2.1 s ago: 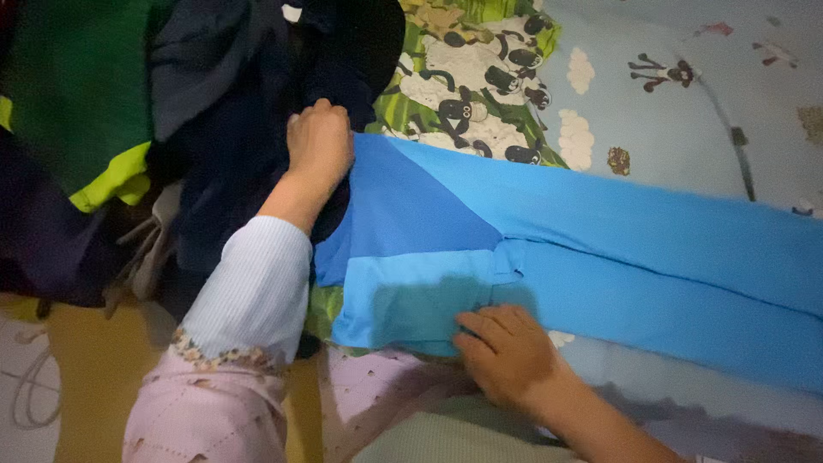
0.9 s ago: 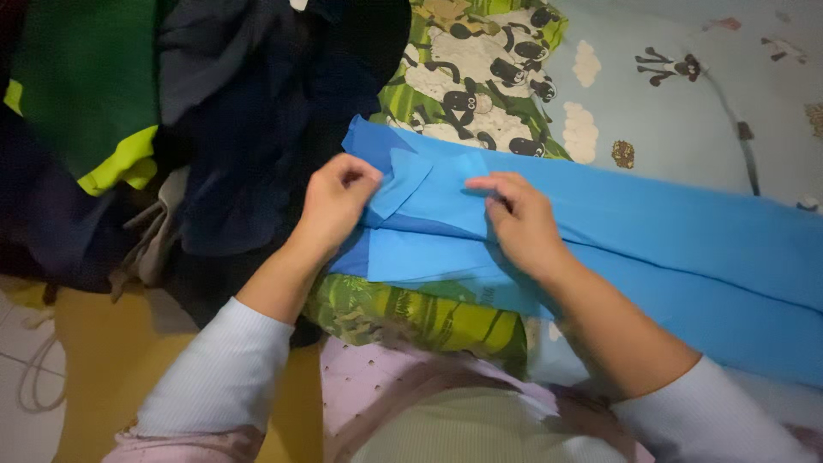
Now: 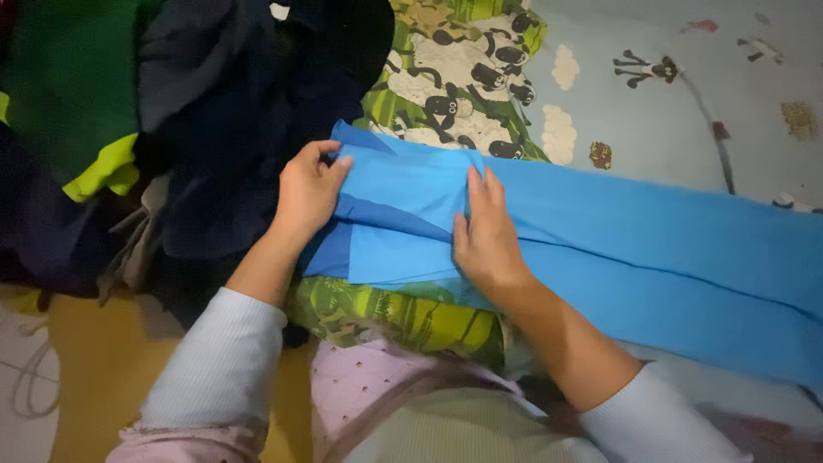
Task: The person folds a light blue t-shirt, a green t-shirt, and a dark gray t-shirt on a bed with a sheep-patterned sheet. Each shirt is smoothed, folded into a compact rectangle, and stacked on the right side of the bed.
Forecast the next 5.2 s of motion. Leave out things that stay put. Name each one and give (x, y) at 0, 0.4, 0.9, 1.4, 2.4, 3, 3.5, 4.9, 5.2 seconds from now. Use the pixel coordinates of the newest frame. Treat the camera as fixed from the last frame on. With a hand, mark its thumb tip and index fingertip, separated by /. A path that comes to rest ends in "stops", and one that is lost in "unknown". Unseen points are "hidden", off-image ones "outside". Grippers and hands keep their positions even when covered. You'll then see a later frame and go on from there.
light blue t-shirt: (559, 247) (564, 255) (570, 258) (570, 258) (564, 249) (566, 245) (574, 254) (537, 236) (511, 232)
left hand: (347, 163)/(335, 150) (368, 222)/(343, 162) (327, 223)/(336, 202) (337, 218)/(339, 196) (522, 255)/(543, 224) (513, 229)/(514, 230) (562, 258)/(549, 208) (638, 189)/(648, 204) (607, 204)/(628, 216)
right hand: (457, 214)/(475, 166) (468, 223)/(462, 214) (484, 259)/(476, 237) (486, 275)/(476, 254) (566, 261)/(557, 228) outside (687, 233)/(712, 210) outside (655, 274)/(649, 227)

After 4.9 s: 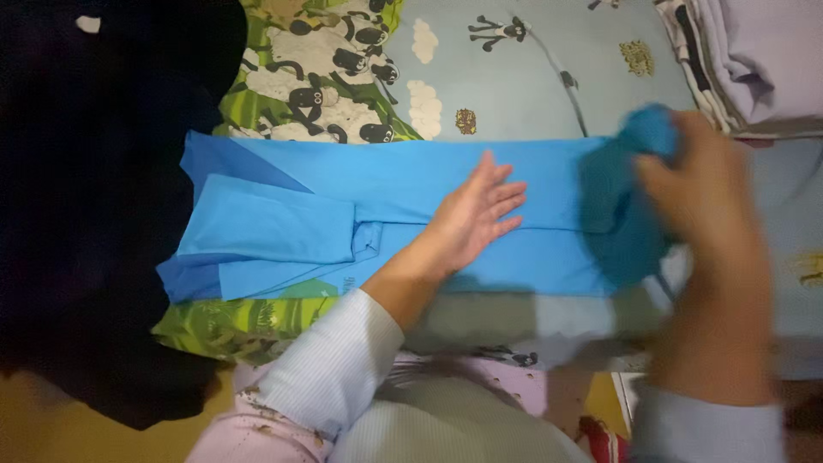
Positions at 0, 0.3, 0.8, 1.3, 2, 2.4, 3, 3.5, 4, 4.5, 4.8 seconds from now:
light blue t-shirt: (424, 219) (384, 221) (388, 221) (396, 225) (396, 225) (406, 233) (401, 232) (382, 227) (384, 226) (382, 220) (383, 218)
left hand: (484, 157)/(511, 169) (469, 176)/(493, 183) (476, 223)/(470, 189) (474, 161)/(474, 147) (458, 125)/(458, 120) (482, 160)/(471, 150) (490, 151)/(475, 136) (458, 196)/(431, 144) (463, 295)/(455, 264) (448, 280)/(465, 271) (457, 291)/(470, 282)
right hand: (648, 175)/(676, 135) (505, 233)/(495, 191) (495, 218)/(508, 179) (460, 250)/(481, 238) (490, 271)/(493, 252) (527, 173)/(523, 152) (496, 139)/(493, 150) (505, 155)/(520, 156) (528, 188)/(541, 176) (550, 294)/(557, 277) (585, 299)/(592, 286)

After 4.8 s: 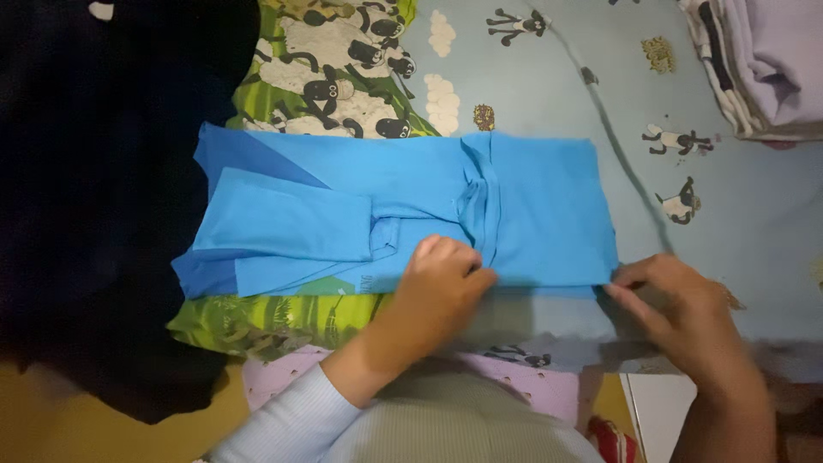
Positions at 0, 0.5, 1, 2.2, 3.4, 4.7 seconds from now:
light blue t-shirt: (403, 212) (401, 213) (414, 218) (421, 220) (427, 217) (426, 216)
left hand: (480, 286)/(493, 277) (528, 228)/(531, 178) (521, 244)/(509, 190) (242, 142)/(235, 122) (249, 145)/(230, 144) (236, 125)/(224, 141)
right hand: (607, 296)/(613, 283) (541, 217)/(556, 182) (675, 233)/(671, 252) (272, 310)/(240, 264) (276, 303)/(236, 232) (246, 283)/(218, 238)

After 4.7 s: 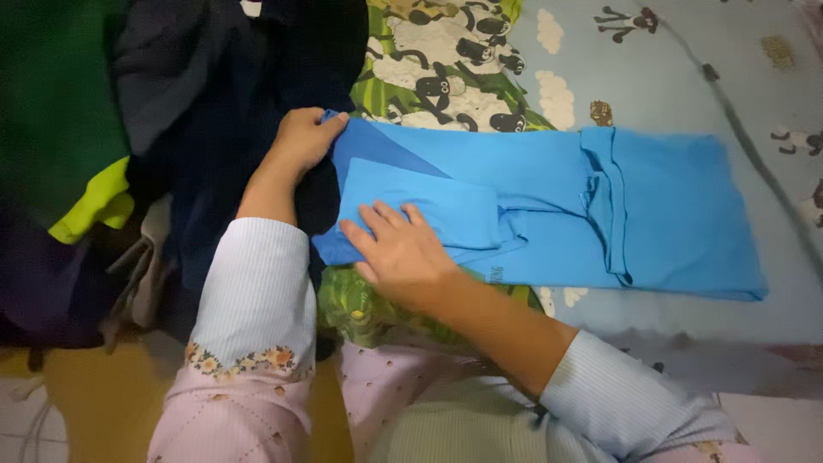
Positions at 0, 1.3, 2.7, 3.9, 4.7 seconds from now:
light blue t-shirt: (534, 210) (570, 221) (663, 87) (549, 158) (551, 157)
left hand: (344, 118)/(329, 134) (627, 42)/(599, 64) outside (481, 224)/(466, 200) (551, 146)/(548, 100)
right hand: (362, 270)/(342, 225) (616, 293)/(652, 253) outside (632, 208)/(642, 195) (557, 139)/(569, 103)

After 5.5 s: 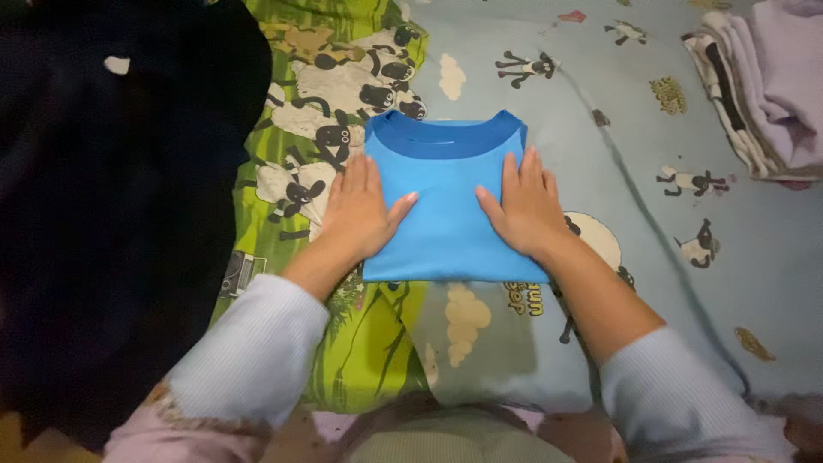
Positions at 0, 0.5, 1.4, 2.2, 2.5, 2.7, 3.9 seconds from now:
light blue t-shirt: (447, 199) (463, 200) outside outside outside outside outside
left hand: (412, 198)/(366, 158) (394, 177)/(396, 176) (714, 94)/(718, 71) (799, 101)/(748, 57) outside outside (567, 189)/(577, 166)
right hand: (482, 193)/(515, 155) (508, 186)/(504, 183) outside outside outside (802, 59)/outside (733, 75)/(770, 66)

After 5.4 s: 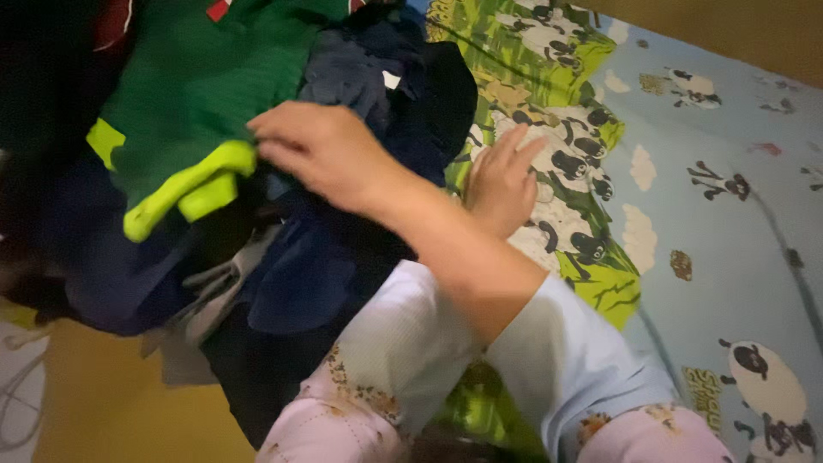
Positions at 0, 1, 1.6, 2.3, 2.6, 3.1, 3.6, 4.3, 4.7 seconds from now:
green t-shirt with lime trim: (206, 90) (614, 255) (628, 283) (577, 260) (612, 271) (656, 273) (536, 271) (555, 281) (603, 41)
left hand: (531, 179)/(541, 141) (559, 288)/(565, 246) (492, 333)/(522, 289) (632, 344)/(635, 323) (434, 141)/(442, 125) (678, 426)/(697, 339) (519, 289)/(526, 246) (479, 256)/(479, 242) (488, 87)/(499, 66)
right hand: (263, 151)/(256, 129) (814, 373)/outside outside (673, 306)/(684, 293) outside (788, 437)/(733, 386) (637, 264)/(627, 232) (711, 331)/(664, 305) outside

